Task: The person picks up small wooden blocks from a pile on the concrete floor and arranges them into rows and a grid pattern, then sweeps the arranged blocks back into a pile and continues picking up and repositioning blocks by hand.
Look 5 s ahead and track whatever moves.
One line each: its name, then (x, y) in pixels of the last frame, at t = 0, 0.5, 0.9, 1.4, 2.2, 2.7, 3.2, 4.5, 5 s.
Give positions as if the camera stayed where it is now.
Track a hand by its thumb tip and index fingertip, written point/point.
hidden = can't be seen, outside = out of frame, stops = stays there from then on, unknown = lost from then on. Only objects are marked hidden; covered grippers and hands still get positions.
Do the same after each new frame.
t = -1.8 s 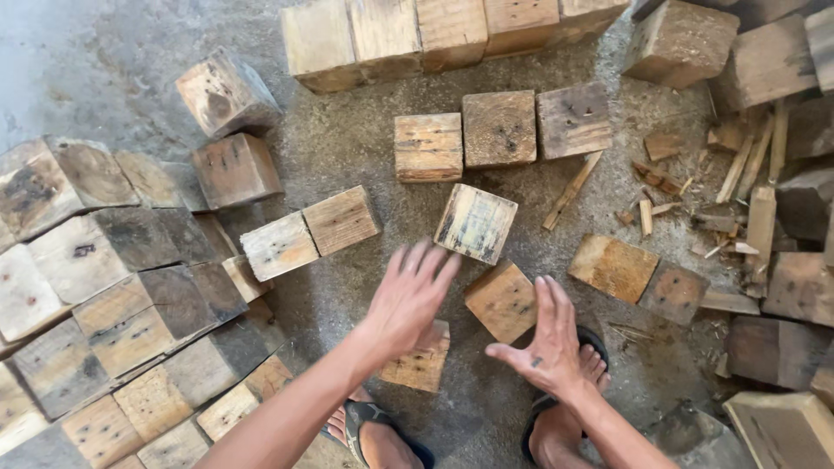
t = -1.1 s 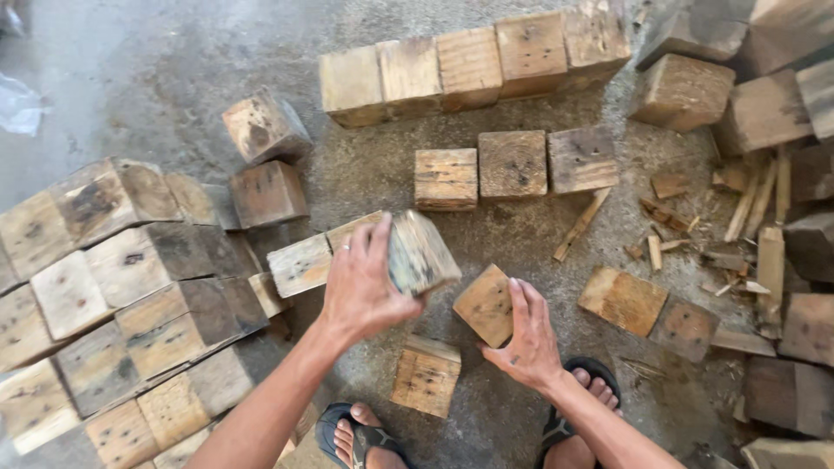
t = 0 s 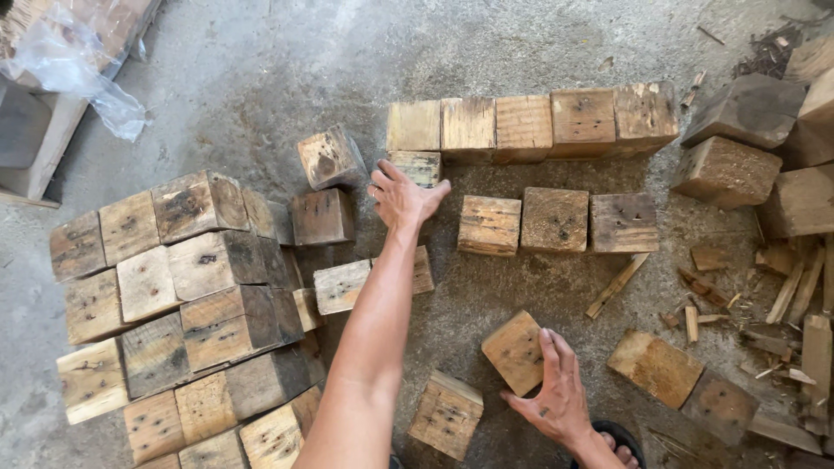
smooth orange-tan wooden block: (517, 352) (517, 337) (496, 299) (494, 283) (503, 330) (500, 330) (497, 329) (488, 341) (489, 333)
rough-grained tan wooden block: (447, 414) (447, 414) (447, 414) (447, 414) (447, 414) (447, 414) (455, 420) (421, 334) (428, 332)
left hand: (447, 182)/(379, 163) (444, 204)/(399, 169) (474, 287)/(454, 254) (489, 314)/(457, 255) (485, 354)/(468, 293) (400, 314)/(381, 243) (429, 436)/(468, 379) (458, 377)/(476, 305) unknown
right hand: (507, 396)/(547, 329) (494, 379)/(549, 317) (485, 337)/(532, 288) (495, 315)/(522, 285) (510, 362)/(528, 328) (507, 371)/(537, 303) (509, 367)/(523, 292) (650, 440)/(684, 407) outside

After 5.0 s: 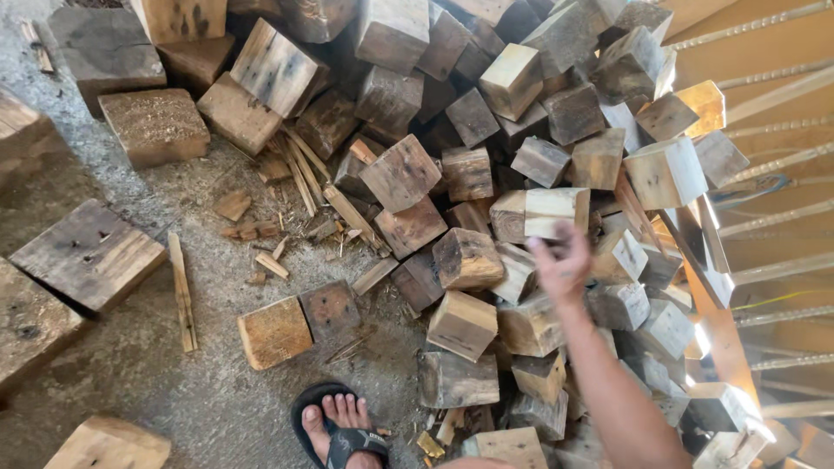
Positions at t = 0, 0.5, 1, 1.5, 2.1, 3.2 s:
large cream wooden block with a split: (556, 214) (535, 223) (271, 438) outside outside (66, 163)
right hand: (530, 244)/(557, 226) (546, 253)/(570, 205) (306, 432)/(278, 392) (229, 452)/(223, 413) outside/(193, 432) (137, 200)/(26, 106)

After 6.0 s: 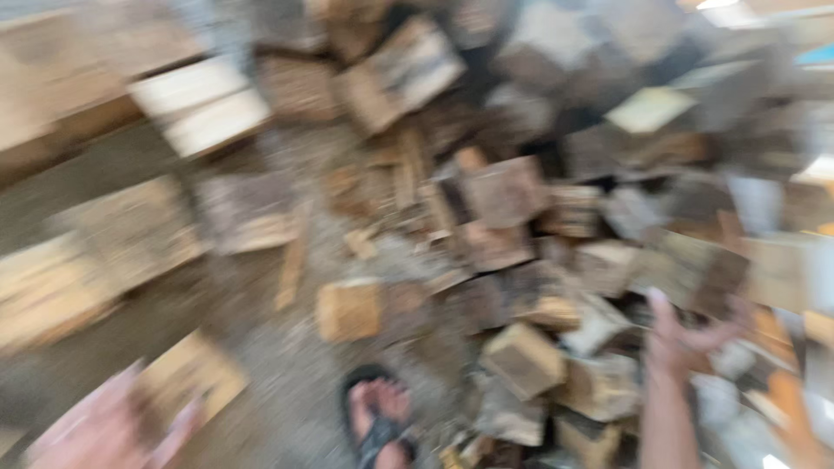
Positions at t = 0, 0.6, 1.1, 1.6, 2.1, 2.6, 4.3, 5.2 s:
smooth orange-tan wooden block: (193, 380) (186, 387) (187, 393) (171, 437) (173, 435) (172, 437) hidden (174, 434)
grey-brown wooden block: (691, 274) (248, 338) (236, 348) (227, 375) (238, 305) (264, 274) (273, 267) (273, 267)
left hand: (177, 397)/(118, 368) (167, 402)/(126, 369) (185, 461)/(120, 385) outside/(103, 425) stops
right hand: (653, 292)/(732, 294) (255, 391)/(267, 329) (247, 403)/(258, 325) (252, 410)/(238, 358) (257, 347)/(257, 265) (300, 300)/(285, 245) (544, 297)/(550, 290) unknown

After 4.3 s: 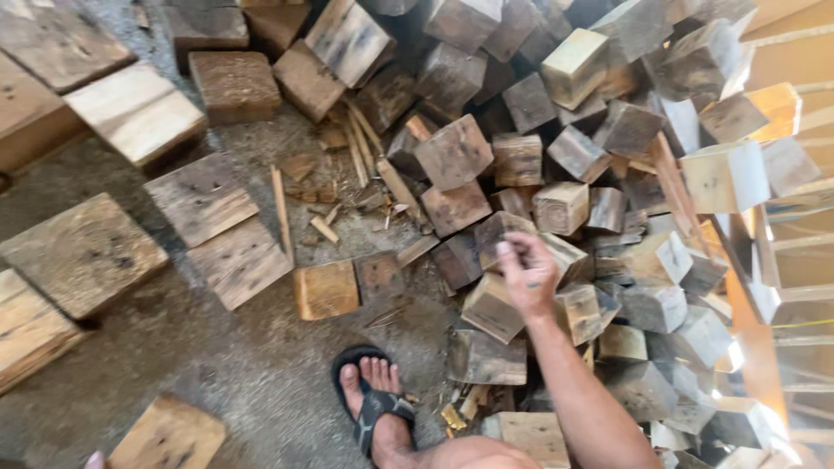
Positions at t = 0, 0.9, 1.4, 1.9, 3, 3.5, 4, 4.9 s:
pinkish wooden block with a seam: hidden hidden (210, 401) (169, 355) (146, 319) stops
reddish-brown wooden block: (605, 210) (605, 210) (605, 210) (605, 210) (605, 210) (606, 207) (579, 188) (212, 409)

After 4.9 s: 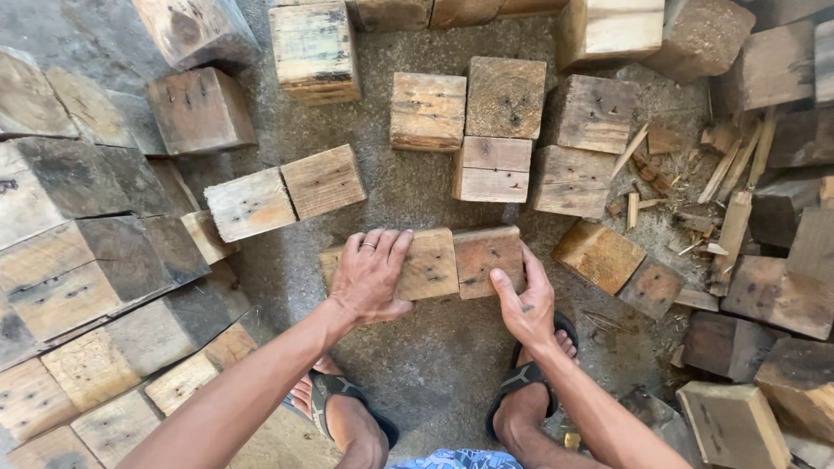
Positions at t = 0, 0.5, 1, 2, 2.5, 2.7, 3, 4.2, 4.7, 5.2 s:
smooth orange-tan wooden block: (427, 263) (429, 273) (431, 294) (435, 330) (438, 331) (437, 333) (429, 332) stops
rough-grained tan wooden block: (352, 270) (352, 277) (355, 292) (357, 307) (359, 304) (358, 304) (357, 312) stops
reddish-brown wooden block: (489, 262) (489, 267) (482, 273) (415, 180) (408, 181) (406, 188) (400, 231) (565, 205) (557, 194) (496, 276)
dark grey-brown wooden block: (201, 111) (201, 111) (201, 111) (201, 111) (201, 111) (201, 111) (201, 111) (489, 178) (491, 180) (446, 260)
left hand: (408, 304)/(407, 231) (402, 310)/(410, 237) (396, 321)/(412, 259) (394, 357)/(424, 292) (397, 361)/(427, 296) (402, 365)/(425, 294) (425, 327)/(414, 292) (458, 222)/(501, 115) (463, 224)/(507, 125) (420, 290)/(461, 213)
right hand: (497, 273)/(517, 244) (492, 282)/(516, 256) (490, 310)/(492, 241) (432, 228)/(446, 162) (435, 226)/(424, 168) (434, 223)/(417, 167) (433, 252)/(409, 206) (561, 246)/(584, 176) (555, 231)/(558, 164) (497, 305)/(499, 251)

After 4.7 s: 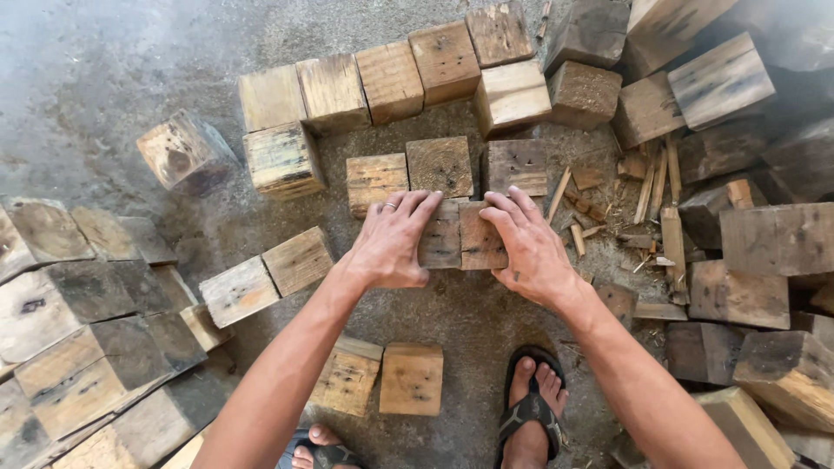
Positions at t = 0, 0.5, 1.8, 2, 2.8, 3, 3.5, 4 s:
rough-grained tan wooden block: (347, 375) (347, 375) (347, 375) (347, 375) (346, 393) (351, 378) (354, 375) (343, 366)
reddish-brown wooden block: (485, 236) (456, 316) (463, 309) (462, 308) (451, 292) stops
dark grey-brown wooden block: (437, 234) (416, 310) (415, 309) (413, 308) (391, 293) stops
left hand: (420, 275)/(438, 189) (396, 342)/(419, 267) (433, 347)/(409, 268) (425, 341)/(403, 275) (346, 409)/(378, 344) (355, 396)/(377, 345) (377, 400)/(389, 341) (374, 406)/(380, 334)
right hand: (501, 268)/(484, 212) (469, 345)/(456, 294) (454, 340)/(493, 286) (451, 339)/(490, 287) (481, 407)/(495, 361) (439, 426)/(448, 347) (434, 412)/(438, 341) (425, 395)/(439, 324)

